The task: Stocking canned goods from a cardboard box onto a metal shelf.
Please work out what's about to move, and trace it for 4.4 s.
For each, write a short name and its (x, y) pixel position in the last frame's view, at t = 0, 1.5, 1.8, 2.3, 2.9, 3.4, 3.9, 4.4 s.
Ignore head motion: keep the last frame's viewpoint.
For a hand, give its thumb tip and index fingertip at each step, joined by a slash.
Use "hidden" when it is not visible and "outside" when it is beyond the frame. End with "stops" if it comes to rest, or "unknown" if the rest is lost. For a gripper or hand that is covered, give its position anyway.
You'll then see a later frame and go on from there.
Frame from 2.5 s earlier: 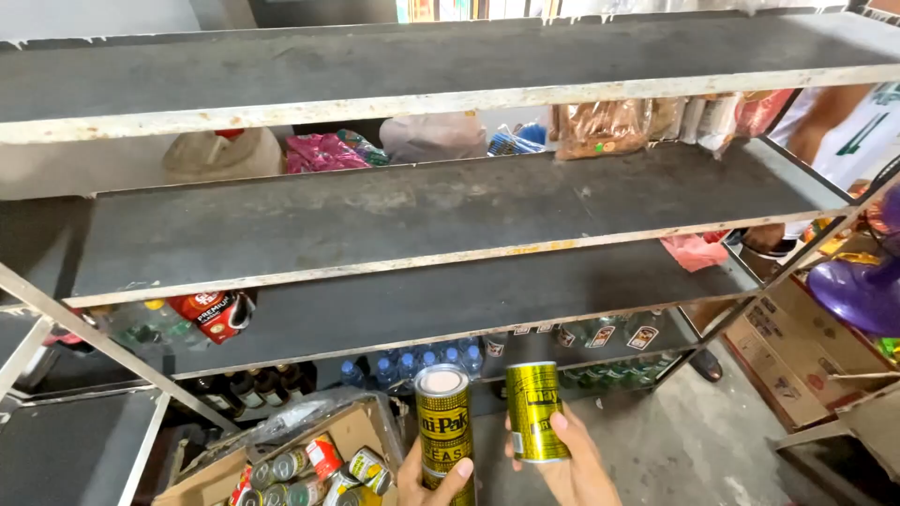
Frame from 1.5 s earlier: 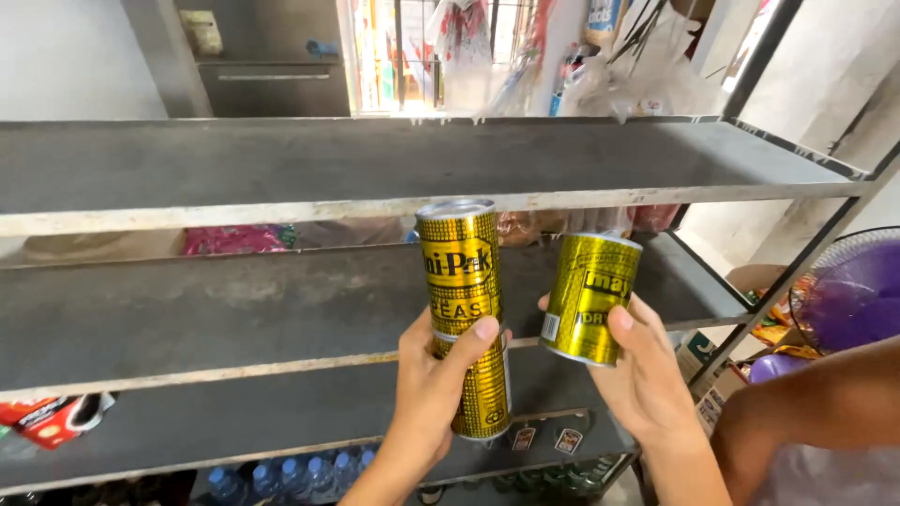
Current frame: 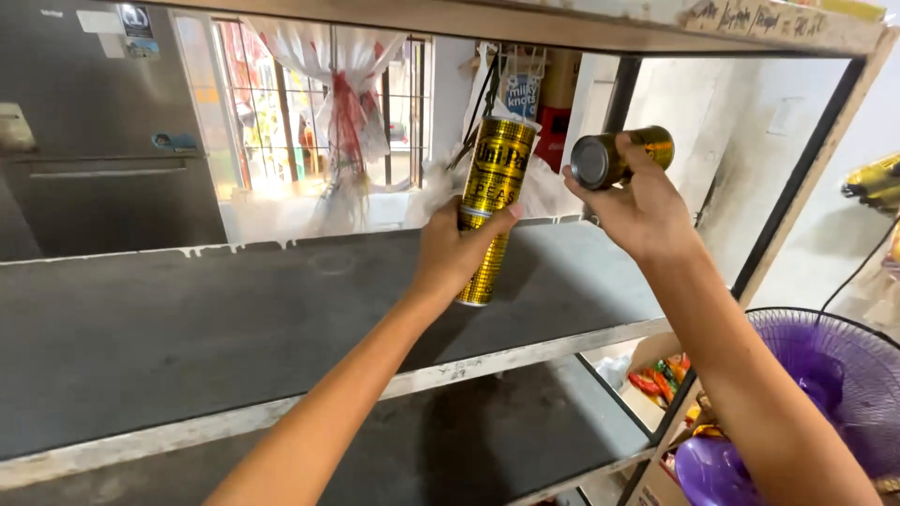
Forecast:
gold Uni-Pak peas can: (499, 169) (527, 150) (519, 164) (521, 162) (519, 166) (525, 161) (522, 167) (524, 170)
gold Uni-Pak peas can: (481, 263) (533, 209) (517, 222) (521, 221) (515, 225) (522, 220) stops
gold Mayon dry peas can: (622, 156) (546, 78) (535, 93) (531, 90) (527, 96) (532, 87) (530, 94) (529, 95)
left hand: (515, 210)/(492, 219) (548, 175)/(523, 172) (539, 189)/(515, 186) (544, 188)/(513, 185) (540, 202)/(512, 213) (543, 204)/(515, 208) (545, 201)/(502, 195) (556, 203)/(495, 198)
right hand: (627, 141)/(614, 139) (542, 102)/(538, 62) (530, 120)/(531, 100) (528, 114)/(525, 88) (532, 132)/(523, 122) (530, 128)/(529, 118) (528, 134)/(527, 126) (528, 133)/(529, 126)

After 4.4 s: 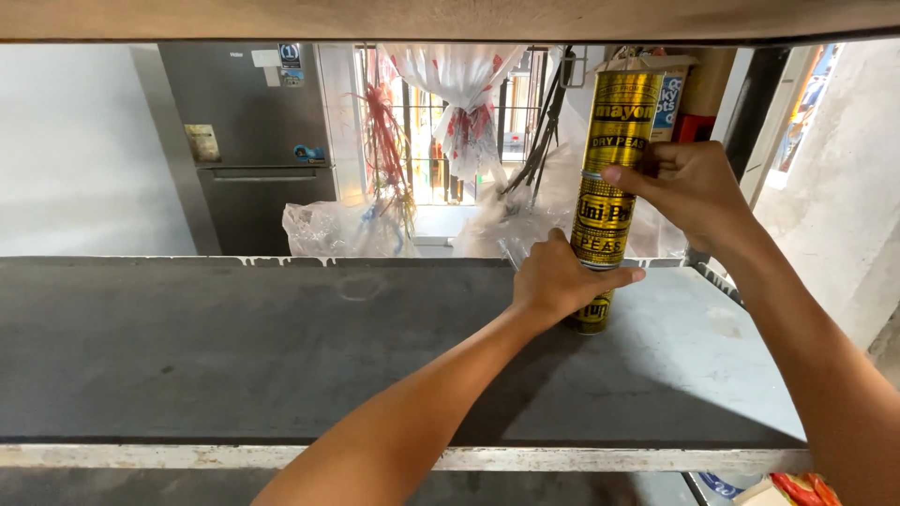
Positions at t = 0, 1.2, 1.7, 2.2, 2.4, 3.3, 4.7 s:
gold Uni-Pak peas can: (603, 225) (609, 213) (620, 220) (623, 247) (594, 267) (593, 265) (595, 250)
gold Uni-Pak peas can: (591, 301) (592, 291) (590, 300) (564, 276) (540, 282) (513, 314) (536, 250)
gold Mayon dry peas can: (620, 124) (622, 115) (651, 123) (645, 170) (603, 193) (606, 195) (612, 184)
left hand: (643, 279)/(563, 254) (623, 265)/(604, 249) (627, 272)/(599, 242) (579, 266)/(546, 246) (539, 286)/(513, 259) (523, 345)/(496, 296) (552, 257)/(524, 240)
right hand: (610, 176)/(618, 165) (614, 170)/(618, 155) (637, 186)/(639, 173) (635, 220)/(636, 214) (598, 242)/(593, 227) (601, 244)/(601, 236) (623, 257)/(627, 239)

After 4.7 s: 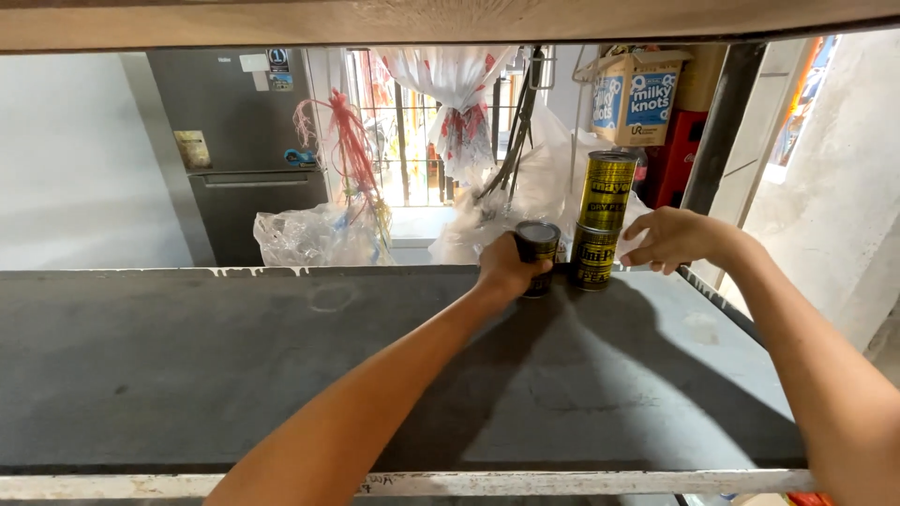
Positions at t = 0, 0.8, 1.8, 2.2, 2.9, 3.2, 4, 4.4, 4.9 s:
gold Uni-Pak peas can: (534, 257) (556, 258) (558, 263) (552, 249) (560, 253) (561, 251) (561, 273) (561, 273) hidden
gold Mayon dry peas can: (606, 191) (606, 191) (619, 188) (650, 236) (637, 253) (633, 248) (625, 252) hidden hidden
left hand: (550, 265)/(523, 247) (571, 265)/(548, 254) (553, 285)/(575, 244) (548, 290)/(574, 241) (556, 291)/(577, 242) (557, 291)/(574, 240) (550, 244)/(554, 194) (455, 362)/(460, 286) outside
right hand: (622, 264)/(625, 245) (607, 266)/(595, 245) (614, 196)/(621, 176) (648, 243)/(658, 225) (635, 262)/(630, 217) (628, 259)/(622, 214) (623, 267)/(620, 194) (549, 267)/(534, 234) (372, 467)/(347, 427)

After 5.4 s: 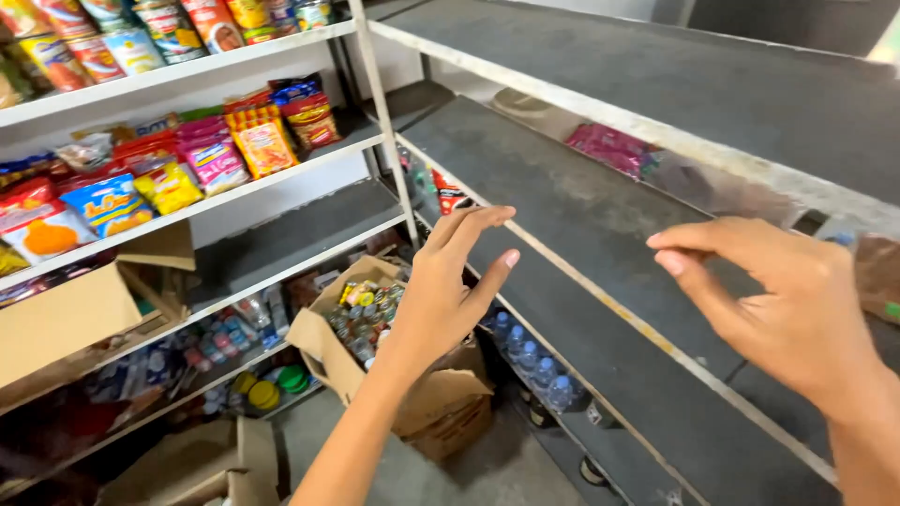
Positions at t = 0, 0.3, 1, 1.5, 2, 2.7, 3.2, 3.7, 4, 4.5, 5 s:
red Family's sardines can: hidden hidden hidden hidden (366, 309) (366, 309) (363, 302) (360, 296) (335, 313) (324, 322) (323, 324)
red Family's sardines can: hidden hidden hidden hidden hidden (368, 289) (368, 289) (368, 289) (368, 289) (357, 286) (343, 283)
left hand: (513, 255)/(511, 208) (380, 304)/(372, 270) (308, 295)/(308, 289) (291, 303)/(292, 304) (290, 311)/(293, 314) (308, 323)/(313, 323) (328, 332)/(332, 332) (328, 324)/(329, 321) (344, 309)/(335, 297) (327, 310)/(330, 313) (330, 313)/(330, 314)
right hand: (676, 260)/(669, 236) (458, 288)/(453, 272) (359, 283)/(359, 281) (361, 299)/(361, 300) (369, 324)/(370, 324) (381, 321)/(370, 307) (377, 315)/(376, 311) (362, 302)/(357, 288) (333, 299)/(335, 306) (386, 310)/(390, 304) (341, 278)/(347, 269)

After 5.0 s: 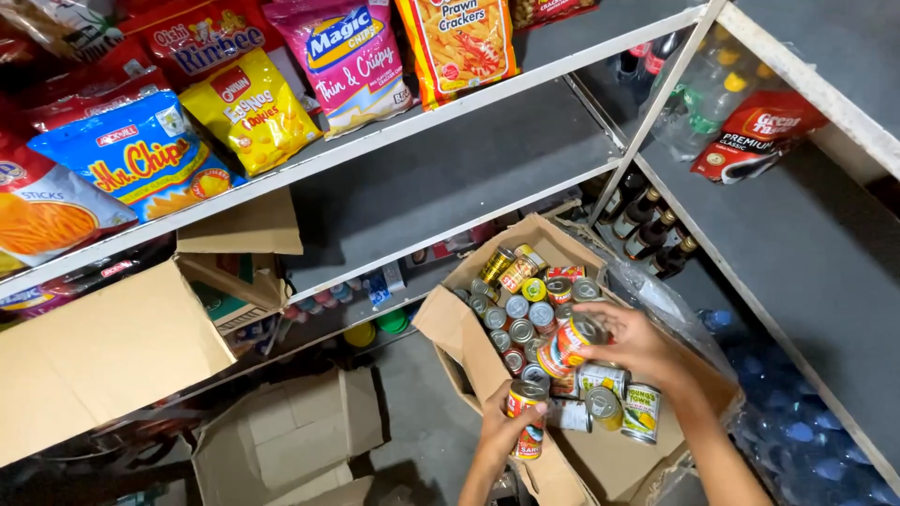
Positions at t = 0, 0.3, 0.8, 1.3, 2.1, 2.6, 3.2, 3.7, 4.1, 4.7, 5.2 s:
red Family's sardines can: (526, 419) (549, 431) (560, 450) (559, 460) (538, 479) (509, 478) (516, 469) (521, 459) (558, 495) outside outside
red Family's sardines can: (568, 346) (598, 358) (567, 374) (562, 388) (539, 411) (501, 416) (510, 418) (522, 396) (574, 419) (675, 489) outside
red Family's sardines can: (558, 292) (558, 292) (558, 292) (558, 292) (558, 292) (558, 292) (562, 299) (582, 308) (615, 346) (773, 437) outside
left hand: (543, 406)/(534, 394) (569, 422)/(561, 408) (575, 425)/(575, 415) (574, 426)/(568, 409) (537, 428)/(544, 421) (500, 435)/(510, 444) (510, 432)/(514, 424) (518, 420)/(527, 412) (564, 454)/(580, 436) outside outside
right hand: (581, 354)/(572, 311) (627, 325)/(588, 323) (591, 350)/(556, 347) (570, 369)/(537, 364) (543, 398)/(525, 396) (558, 335)/(564, 315) (566, 313)/(559, 285) (595, 310)/(593, 277) (658, 314)/(611, 309) (783, 440)/(763, 363) outside

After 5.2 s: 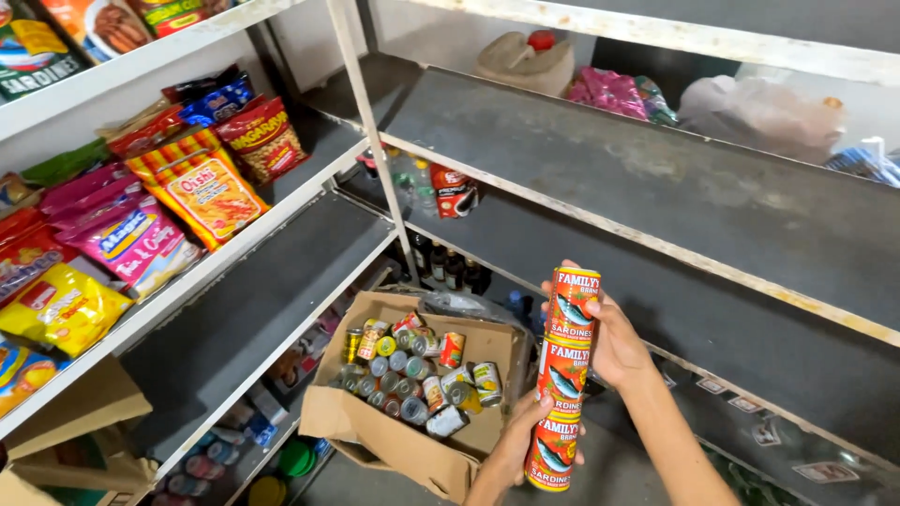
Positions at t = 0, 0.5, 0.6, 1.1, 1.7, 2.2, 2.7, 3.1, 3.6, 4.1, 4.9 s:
red Family's sardines can: (553, 451) outside outside outside outside outside outside outside outside outside outside
red Family's sardines can: (564, 377) (815, 445) (884, 478) outside outside outside outside hidden outside outside outside
red Family's sardines can: (574, 304) outside outside outside outside outside outside hidden hidden hidden hidden
left hand: (549, 398)/(570, 396) (820, 501)/(805, 452) outside/(861, 480) outside outside outside outside outside outside outside outside
right hand: (585, 305)/(563, 269) (860, 386)/(835, 334) outside outside outside outside outside unknown

